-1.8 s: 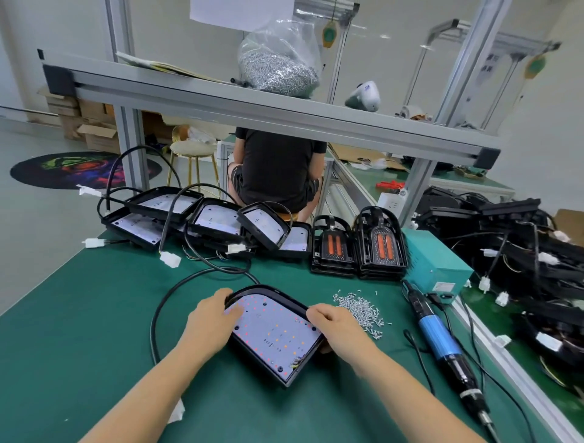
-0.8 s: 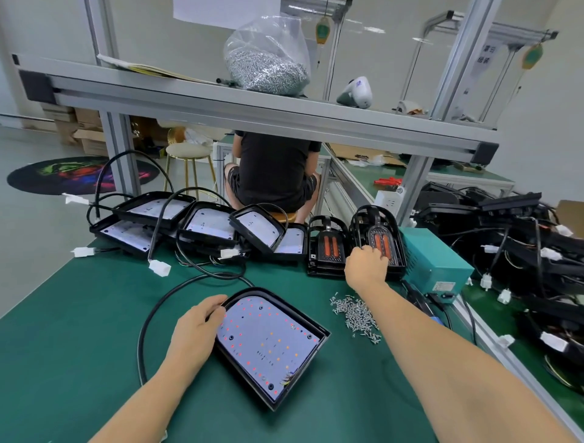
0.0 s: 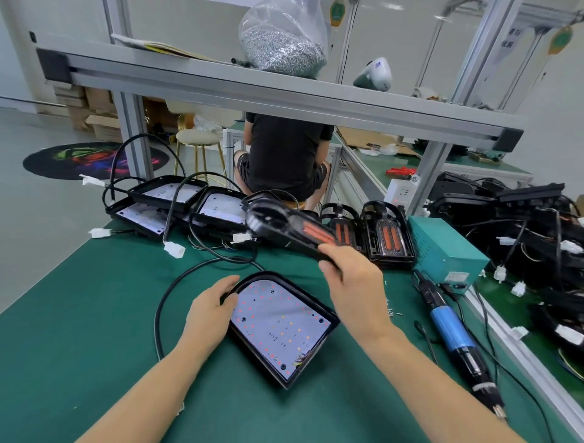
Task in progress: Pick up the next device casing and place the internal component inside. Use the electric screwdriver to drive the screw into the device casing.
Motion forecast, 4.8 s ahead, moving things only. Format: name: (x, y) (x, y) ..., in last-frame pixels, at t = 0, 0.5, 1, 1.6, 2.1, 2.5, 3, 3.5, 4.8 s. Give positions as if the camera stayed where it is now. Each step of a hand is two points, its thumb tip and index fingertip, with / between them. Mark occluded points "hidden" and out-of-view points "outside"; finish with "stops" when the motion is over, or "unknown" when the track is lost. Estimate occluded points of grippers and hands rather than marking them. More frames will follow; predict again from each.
black insert with two orange strips: (297, 232) (300, 308) (284, 317) (283, 321) (287, 324) (285, 325) (296, 329) stops
left hand: (232, 295)/(237, 276) (221, 288)/(228, 270) (233, 290)/(240, 282) (231, 291)/(239, 279) (229, 293)/(242, 282) (229, 294)/(239, 282) (275, 262)/(283, 255) (343, 292)/(352, 293) (344, 273)/(360, 271)
right hand: (325, 261)/(321, 246) (291, 360)/(290, 359) (259, 355)/(273, 362) (272, 362)/(272, 348) (292, 365)/(289, 339) (436, 323)/(445, 305) (436, 327)/(454, 315) (435, 326)/(455, 322) (434, 330)/(453, 325)

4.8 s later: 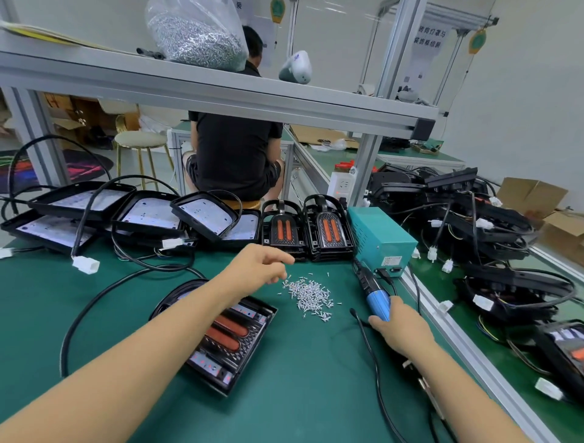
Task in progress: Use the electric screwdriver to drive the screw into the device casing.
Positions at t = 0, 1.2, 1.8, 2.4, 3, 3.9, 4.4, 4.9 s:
black lamp casing with white LED board and cable: (219, 333) (219, 333) (219, 333) (219, 333) (219, 333) (232, 329) (236, 330) (240, 331)
black insert with two orange strips: (223, 332) (223, 332) (223, 332) (223, 332) (223, 332) (233, 327) (239, 329) (243, 332)
blue and black electric screwdriver: (381, 307) (343, 230) (318, 235) (307, 240) (313, 250) (268, 239) (267, 237) (283, 237)
small silver screw: hidden (232, 295) (217, 295) (217, 290) (202, 289) (194, 292) (194, 291) (207, 291)
left hand: (280, 270)/(294, 265) (226, 302)/(233, 304) (214, 299)/(223, 298) (214, 293)/(221, 289) (197, 290)/(197, 277) (175, 303)/(165, 292) (193, 320)/(188, 297) (202, 315)/(193, 291)
right hand: (372, 314)/(388, 308) (325, 203)/(351, 190) (306, 211)/(329, 194) (292, 219)/(317, 190) (299, 227)/(326, 206) (258, 224)/(280, 199) (256, 221)/(280, 195) (270, 222)/(293, 196)

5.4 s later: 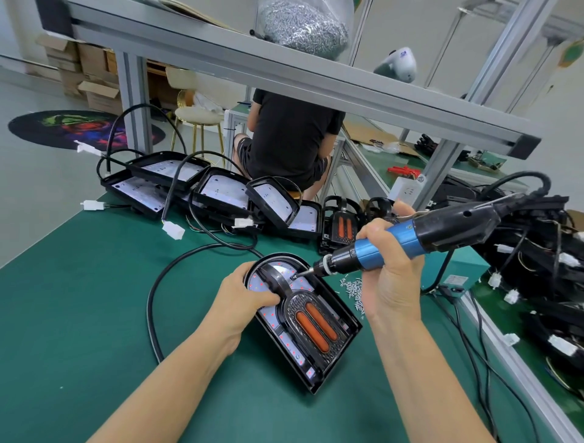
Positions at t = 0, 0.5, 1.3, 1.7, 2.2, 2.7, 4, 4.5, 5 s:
black lamp casing with white LED board and cable: (303, 320) (302, 317) (302, 315) (301, 317) (290, 320) stops
black insert with two orange strips: (310, 322) (311, 319) (310, 317) (307, 318) (294, 319) (299, 322) stops
blue and black electric screwdriver: (389, 246) (385, 247) (365, 234) (365, 239) (446, 264) (476, 295) (520, 307) (484, 285) (474, 282)
small silver screw: hidden hidden hidden hidden hidden hidden (356, 283) (323, 285) (318, 286)
left hand: (277, 305)/(274, 272) (276, 301)/(276, 270) (275, 302)/(275, 273) (274, 304)/(273, 278) (262, 310)/(255, 281) (306, 260)/(314, 254) (356, 281)/(358, 278) (320, 290)/(326, 288) (313, 292)/(319, 288)
right hand: (363, 227)/(393, 204) (359, 231)/(387, 206) (335, 225)/(359, 213) (336, 224)/(364, 197) (424, 236)/(453, 229) (456, 268)/(488, 262) (499, 274)/(534, 270) (457, 250)/(497, 245) (447, 248)/(487, 239)

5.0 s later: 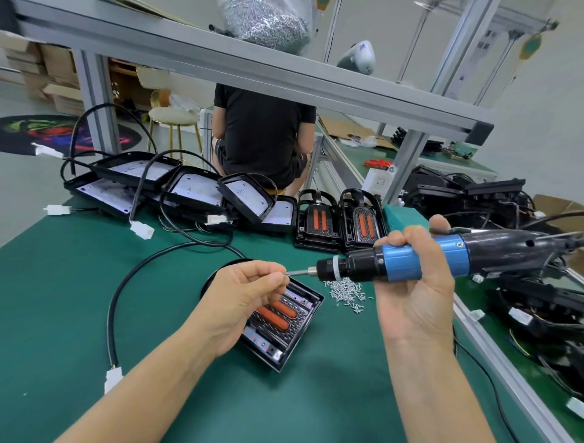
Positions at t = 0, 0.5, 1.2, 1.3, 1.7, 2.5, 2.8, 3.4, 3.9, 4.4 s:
black insert with two orange strips: (272, 312) (272, 312) (282, 316) (283, 316) (285, 314) (277, 314) stops
blue and black electric screwdriver: (425, 258) (428, 259) (398, 265) (394, 266) (390, 264) (452, 286) (463, 296) (479, 297) (492, 276) (445, 265)
small silver screw: (286, 274) (292, 281) (307, 299) (307, 300) (309, 300) hidden hidden hidden hidden hidden
small silver screw: hidden hidden hidden hidden hidden hidden hidden hidden (337, 277) (301, 281)
left hand: (281, 280)/(287, 276) (284, 286)/(289, 282) (294, 286)/(293, 294) (294, 286)/(292, 295) (294, 286)/(293, 295) (334, 267)/(333, 273) (323, 282)/(330, 286) (350, 282)/(350, 285) (338, 279)/(335, 283) (297, 280)/(299, 287)
right hand: (400, 228)/(434, 217) (401, 232)/(431, 219) (372, 245)/(401, 231) (369, 245)/(390, 233) (364, 245)/(390, 239) (436, 256)/(462, 254) (448, 267)/(474, 265) (462, 266)/(488, 269) (485, 242)/(501, 240) (422, 232)/(453, 226)

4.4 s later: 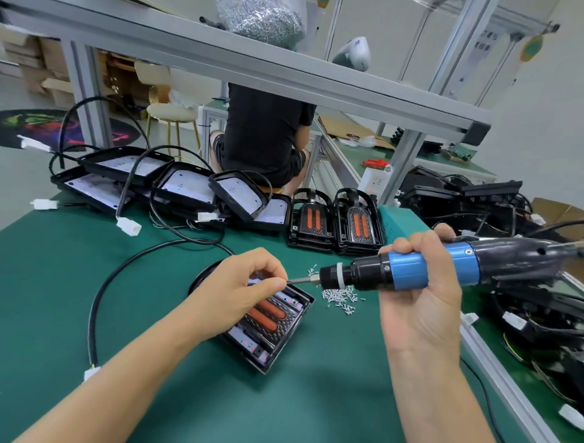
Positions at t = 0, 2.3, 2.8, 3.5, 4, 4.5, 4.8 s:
blue and black electric screwdriver: (433, 268) hidden hidden (476, 308) (463, 289) (442, 286) (428, 286)
small silver screw: hidden hidden hidden hidden (286, 300) (259, 308) (253, 311)
left hand: (283, 280)/(285, 288) (214, 289)/(216, 295) (321, 270)/(321, 280) (333, 275)/(333, 279) (284, 302)/(290, 307) (255, 311)/(256, 322) (250, 312)/(255, 314)

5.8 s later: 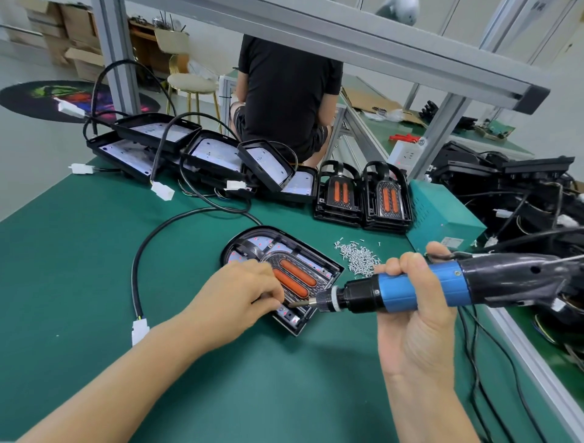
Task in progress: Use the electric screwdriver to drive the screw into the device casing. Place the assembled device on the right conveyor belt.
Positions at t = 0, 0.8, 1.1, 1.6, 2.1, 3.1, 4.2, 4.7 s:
black lamp casing with white LED board and cable: (283, 276) (283, 277) (283, 276) (283, 277) (283, 275) (279, 276) (302, 243) (334, 222)
blue and black electric screwdriver: (424, 287) (396, 280) (393, 275) (384, 275) (397, 273) (446, 283) (450, 294) (450, 294)
left hand: (285, 298)/(285, 303) (255, 319)/(273, 314) (268, 308)/(291, 304) (253, 332)/(277, 323) (256, 332)/(277, 322) (230, 323)/(264, 318) (228, 257)/(237, 224) (147, 251)/(146, 254)
right hand: (402, 258)/(429, 245) (371, 254)/(401, 232) (371, 251)/(399, 228) (358, 251)/(387, 238) (371, 248)/(401, 239) (413, 274)/(449, 296) (316, 280)/(302, 273) (321, 266)/(309, 254)

